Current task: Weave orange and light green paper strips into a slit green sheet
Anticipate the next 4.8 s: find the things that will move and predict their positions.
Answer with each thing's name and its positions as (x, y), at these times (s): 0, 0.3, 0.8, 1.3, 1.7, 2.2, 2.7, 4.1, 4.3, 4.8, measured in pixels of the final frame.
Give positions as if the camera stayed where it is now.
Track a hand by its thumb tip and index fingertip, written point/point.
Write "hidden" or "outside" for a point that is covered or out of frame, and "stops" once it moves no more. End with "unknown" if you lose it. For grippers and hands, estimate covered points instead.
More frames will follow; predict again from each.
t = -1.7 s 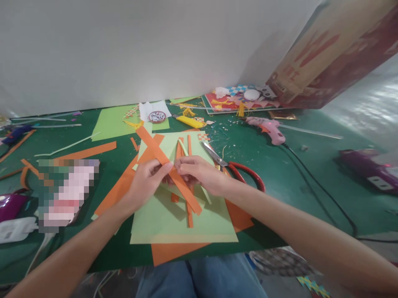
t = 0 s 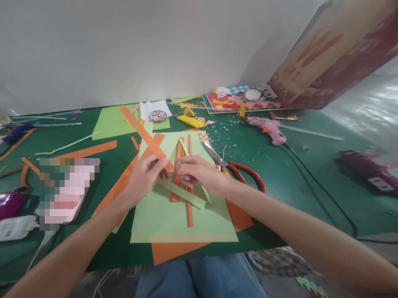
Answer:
wide orange paper strip: (148, 139) (132, 137) (140, 134) (139, 162) (140, 160) (147, 154) (161, 155) (172, 164) stops
light green paper strip: (175, 190) (175, 188) (180, 165) (188, 142) (175, 168) (177, 168) (183, 174) stops
left hand: (169, 156)/(168, 168) (152, 142)/(151, 155) (154, 147)/(149, 165) (181, 175)/(169, 189) (151, 150)/(148, 160) (144, 156)/(147, 155) (157, 149)/(156, 146) (175, 164)/(167, 169) (176, 165)/(169, 168) (178, 168)/(170, 168)
right hand: (179, 172)/(187, 174) (171, 185)/(175, 179) (182, 168)/(172, 163) (189, 142)/(179, 137) (175, 164)/(171, 163) (179, 167)/(175, 171) (173, 155)/(175, 164) (178, 152)/(174, 152) (179, 148)/(172, 150) (180, 145)/(174, 150)

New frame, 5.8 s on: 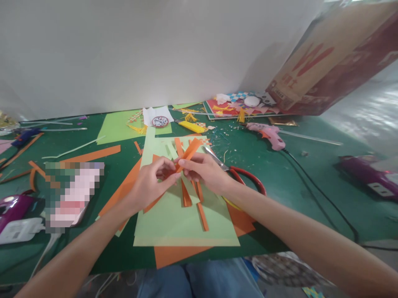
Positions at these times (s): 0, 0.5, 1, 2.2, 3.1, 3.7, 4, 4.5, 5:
wide orange paper strip: (175, 171) (175, 172) (174, 173) (168, 178) (166, 182) (164, 185) (164, 185) (162, 186) (160, 188)
left hand: (181, 174)/(175, 173) (180, 173)/(173, 174) (181, 173)/(172, 173) (182, 174)/(176, 169) (183, 175)/(179, 187) (182, 173)/(180, 186) (183, 174)/(178, 187) (181, 173)/(178, 186) (180, 172)/(180, 185)
right hand: (177, 159)/(184, 168) (178, 157)/(189, 169) (178, 159)/(189, 169) (176, 162)/(189, 171) (176, 162)/(191, 171) (177, 162)/(188, 174) (178, 161)/(188, 175) (178, 163)/(182, 172) (178, 165)/(173, 169)

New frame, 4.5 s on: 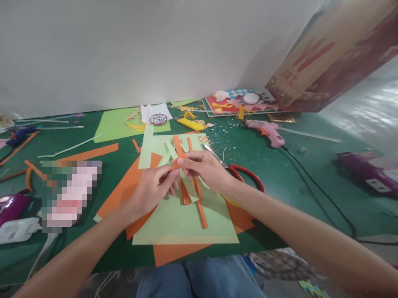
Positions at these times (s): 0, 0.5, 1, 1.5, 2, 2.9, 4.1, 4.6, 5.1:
wide orange paper strip: (160, 185) (157, 187) (156, 188) (156, 189) (159, 190) (166, 184) (171, 179) stops
left hand: (179, 171)/(176, 184) (178, 170)/(179, 183) (179, 169)/(179, 183) (179, 169)/(177, 186) (183, 173)/(179, 186) (183, 173)/(180, 187) (184, 174)/(181, 191) stops
right hand: (176, 160)/(180, 171) (176, 163)/(171, 167) (175, 163)/(175, 167) (177, 160)/(179, 165) (178, 156)/(186, 165) (177, 157)/(191, 166) (176, 161)/(192, 168) (173, 164)/(186, 168) (172, 165)/(188, 169)

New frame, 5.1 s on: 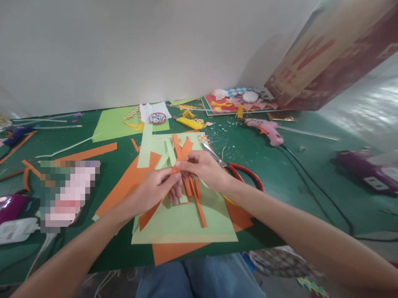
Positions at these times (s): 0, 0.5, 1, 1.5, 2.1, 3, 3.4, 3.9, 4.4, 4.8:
wide orange paper strip: (171, 176) (172, 175) (174, 173) (180, 164) (181, 160) (181, 157) (184, 154) (187, 150) (189, 145) (189, 144)
right hand: (170, 164)/(187, 168) (172, 160)/(187, 166) (170, 167)/(185, 172) (178, 155)/(192, 163) (174, 158)/(190, 166) (171, 164)/(188, 168) (173, 159)/(189, 166) (175, 157)/(195, 166) (173, 160)/(193, 168) (171, 163)/(191, 170)

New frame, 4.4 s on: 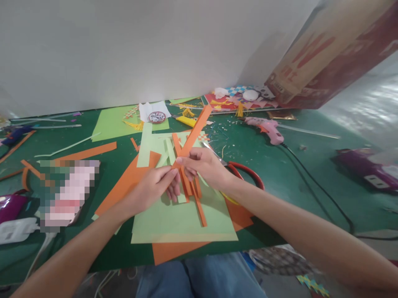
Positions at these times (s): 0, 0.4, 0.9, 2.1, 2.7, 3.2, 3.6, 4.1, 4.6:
wide orange paper strip: (188, 144) (188, 143) (193, 135) (199, 130) (225, 127) (210, 204) (202, 198) (204, 202) (195, 204)
left hand: (179, 170)/(178, 186) (178, 170)/(178, 185) (179, 169)/(177, 184) (175, 167)/(175, 181) (172, 168)/(174, 180) (174, 159)/(173, 175) (173, 164)/(171, 178) (175, 167)/(173, 177) (168, 161)/(163, 174)
right hand: (172, 159)/(193, 167) (170, 162)/(190, 168) (173, 158)/(191, 167) (175, 157)/(191, 164) (175, 160)/(181, 168) (184, 163)/(174, 168) (175, 159)/(179, 167) (172, 167)/(177, 174) (170, 171)/(176, 178)

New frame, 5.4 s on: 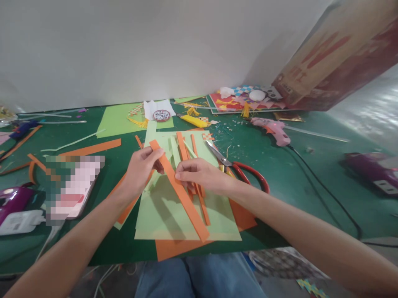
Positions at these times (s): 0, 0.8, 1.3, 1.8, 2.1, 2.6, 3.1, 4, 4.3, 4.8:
wide orange paper strip: (180, 190) (173, 164) (168, 149) (157, 143) (159, 143) (187, 152) (192, 144) (203, 131) stops
left hand: (167, 149)/(163, 162) (177, 158)/(168, 170) (176, 158)/(167, 171) (166, 148)/(160, 162) (168, 146)/(165, 162) (185, 162)/(192, 185) (190, 172)/(195, 188) (184, 163)/(184, 172) (180, 161)/(178, 168) (182, 163)/(179, 169)
right hand: (174, 175)/(182, 182) (179, 172)/(182, 176) (180, 177)/(182, 180) (180, 186)/(182, 188) (181, 163)/(184, 170) (182, 157)/(191, 164) (185, 153)/(197, 161) (182, 156)/(187, 161) (179, 158)/(185, 163) (182, 155)/(188, 162)

